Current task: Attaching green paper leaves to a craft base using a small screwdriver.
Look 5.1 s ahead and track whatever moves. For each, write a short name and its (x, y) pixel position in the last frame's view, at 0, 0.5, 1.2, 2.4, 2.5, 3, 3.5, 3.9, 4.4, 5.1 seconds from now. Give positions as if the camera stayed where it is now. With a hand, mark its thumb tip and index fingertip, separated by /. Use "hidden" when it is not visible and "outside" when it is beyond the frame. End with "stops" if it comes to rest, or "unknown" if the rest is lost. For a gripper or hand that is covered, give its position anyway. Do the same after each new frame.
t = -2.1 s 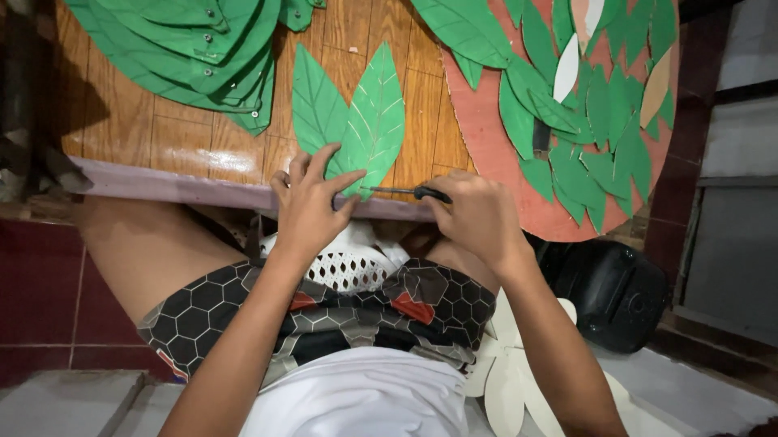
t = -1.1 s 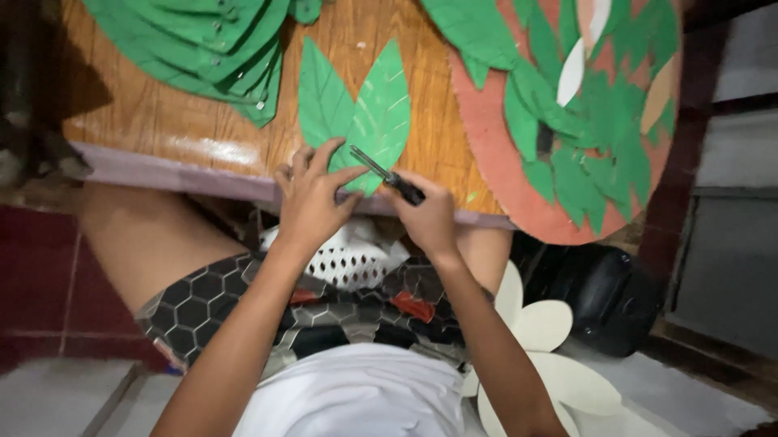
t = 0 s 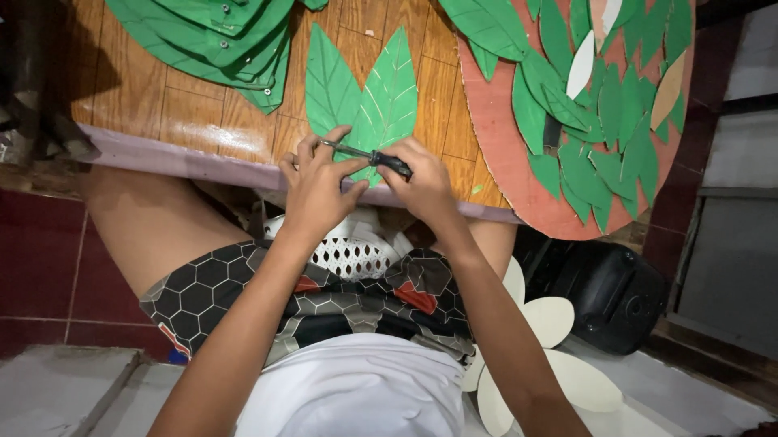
small black-handled screwdriver: (373, 158) (378, 155) (360, 178) (365, 151) (364, 147) (367, 146) (428, 175) (419, 180) (416, 178) (407, 178)
right hand: (378, 169)/(378, 155) (378, 168)/(386, 161) (370, 178)/(372, 178) (364, 178)/(369, 162) (364, 177)/(369, 161) (367, 174)/(372, 160) (438, 187)/(436, 176) (433, 192)/(438, 188) (431, 188)/(435, 187) (432, 180)/(432, 187)

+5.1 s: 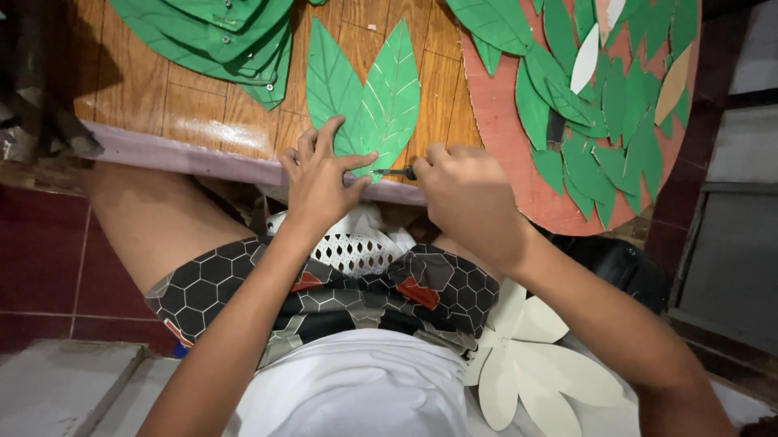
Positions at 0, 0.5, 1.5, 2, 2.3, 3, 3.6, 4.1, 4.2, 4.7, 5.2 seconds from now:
small black-handled screwdriver: (408, 172) (387, 175) (380, 168) (379, 165) (376, 167) (376, 171) (380, 176) (384, 171) (398, 167) hidden hidden
right hand: (434, 174)/(434, 181) (423, 174)/(413, 183) (387, 173)/(393, 155) (377, 177)/(394, 155) (380, 175)/(395, 160) (381, 186)/(394, 160) (387, 198)/(389, 161) (391, 177)/(406, 162) (403, 179)/(415, 155) (400, 183)/(400, 185) (400, 179)/(402, 181)

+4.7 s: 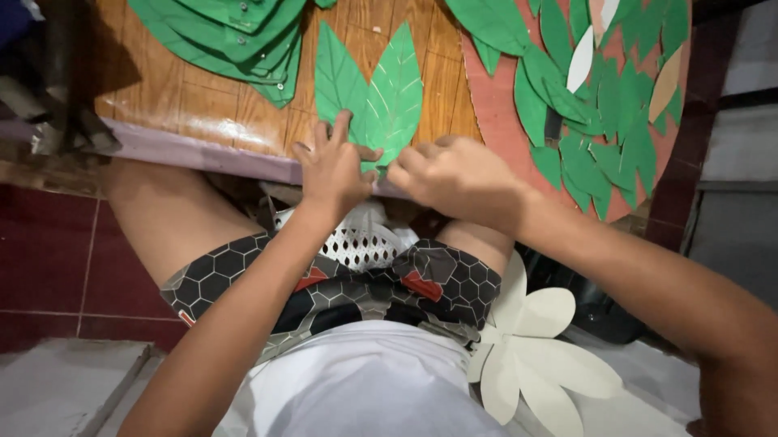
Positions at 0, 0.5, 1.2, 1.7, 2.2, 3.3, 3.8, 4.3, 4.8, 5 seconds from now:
small black-handled screwdriver: hidden hidden (378, 169) (377, 170) (397, 174) (396, 172) hidden hidden hidden hidden
right hand: (408, 175)/(408, 176) (408, 171)/(409, 173) (398, 177)/(410, 180) (384, 187)/(406, 180) (405, 187)/(430, 171) (403, 190)/(407, 165) (411, 184)/(412, 176) (403, 167)/(405, 154) (381, 181)/(393, 154) (400, 176)/(414, 162)

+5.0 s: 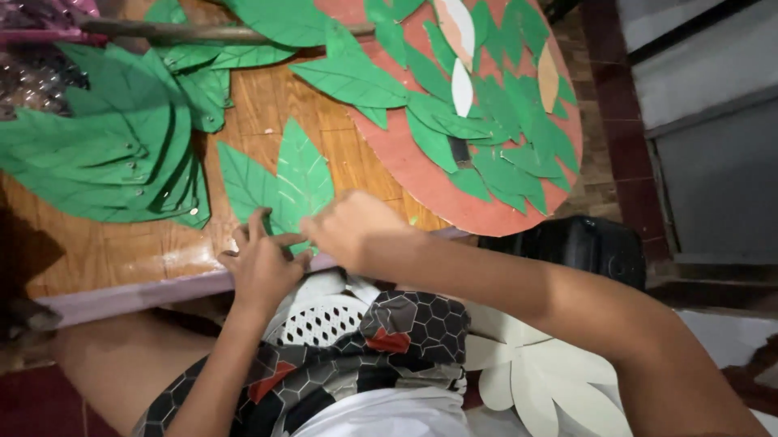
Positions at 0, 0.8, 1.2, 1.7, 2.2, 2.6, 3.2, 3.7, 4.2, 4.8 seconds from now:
small black-handled screwdriver: hidden hidden (359, 194) (387, 211) (347, 202) stops
pair of green paper leaves: (281, 188) (280, 187) (280, 187) (283, 187) (284, 181) (278, 156) (333, 200) (346, 238) (362, 257) (358, 254)
left hand: (313, 256)/(306, 241) (309, 256)/(306, 240) (313, 265)/(309, 236) (317, 255)/(312, 234) (314, 243)/(310, 228) (305, 210)/(304, 195) (308, 226)/(302, 217) (339, 241)/(339, 233) (355, 266)/(361, 258) (350, 265)/(353, 255)
right hand: (316, 251)/(326, 233) (332, 256)/(320, 237) (354, 204)/(382, 194) (397, 212)/(408, 218) (341, 230)/(378, 214) (337, 243)/(366, 212) (324, 262)/(341, 202) (354, 241)/(355, 223) (377, 259)/(372, 251) (369, 257)/(367, 250)

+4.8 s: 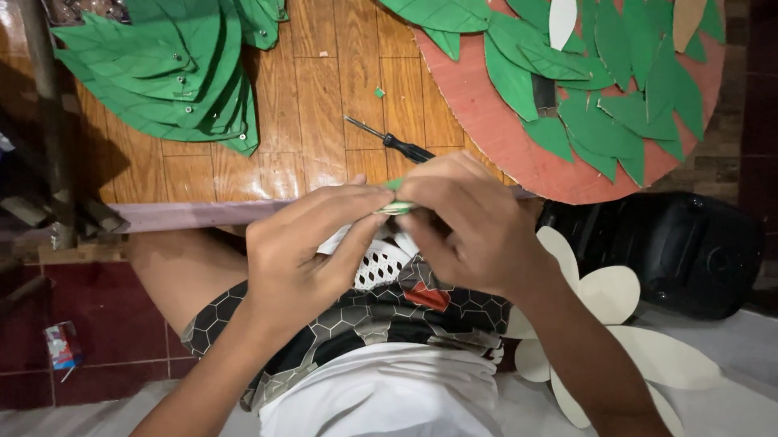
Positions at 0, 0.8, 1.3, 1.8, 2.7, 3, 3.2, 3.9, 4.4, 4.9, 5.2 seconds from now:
small black-handled screwdriver: (394, 142) (394, 142) (394, 142) (394, 142) (410, 136) (456, 137) (410, 152) (381, 163) (379, 158) stops
pair of green paper leaves: (394, 204) (392, 216) (406, 207) (400, 213) (335, 88) (340, 108) (339, 101) stops
left hand: (382, 215)/(388, 203) (393, 222)/(388, 221) (394, 212)/(393, 202) (392, 216)/(389, 210) (332, 164)/(343, 159) (346, 178)/(351, 176) (355, 181)/(354, 171) (357, 175)/(353, 150) stops
right hand: (406, 210)/(405, 200) (415, 211)/(405, 213) (404, 209)/(405, 196) (406, 211)/(405, 209) (422, 165)/(427, 137) (475, 157)/(483, 139) (438, 171)/(440, 147) (409, 174)/(407, 156) (397, 168)/(397, 151) (398, 168)/(400, 152) (390, 167)/(393, 156)

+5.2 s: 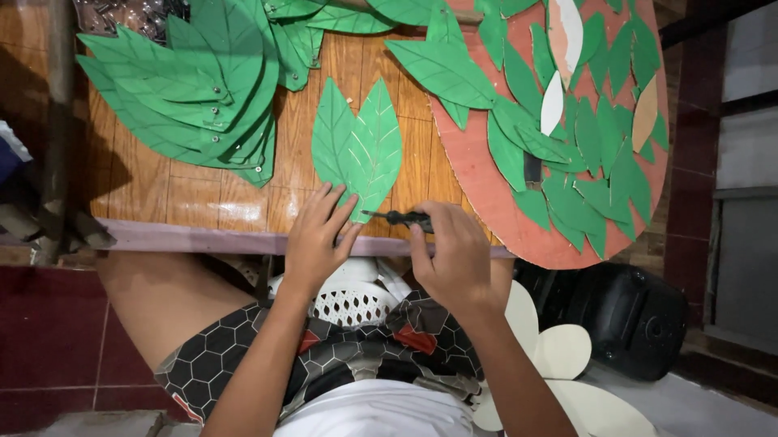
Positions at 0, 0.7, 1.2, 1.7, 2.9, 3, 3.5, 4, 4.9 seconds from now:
small black-handled screwdriver: (401, 217) (363, 218) (373, 218) (383, 218) (462, 172) (473, 184) (425, 187) stops
pair of green paper leaves: (356, 151) (357, 145) (356, 150) (356, 152) (359, 155) (362, 153) (378, 162) (373, 164) (422, 166)
left hand: (363, 224)/(359, 198) (362, 225)/(363, 206) (362, 225)/(362, 205) (363, 225)/(363, 205) (367, 228)/(362, 203) (365, 223)/(363, 202) (378, 234)/(376, 216) (357, 208)/(339, 195) (389, 257)/(383, 230)
right hand: (409, 225)/(412, 214) (360, 228)/(377, 204) (381, 225)/(377, 211) (379, 231)/(404, 208) (491, 176)/(480, 188) (494, 194)/(477, 202) (403, 200)/(400, 195) (392, 211)/(394, 207) (409, 249)/(410, 225)

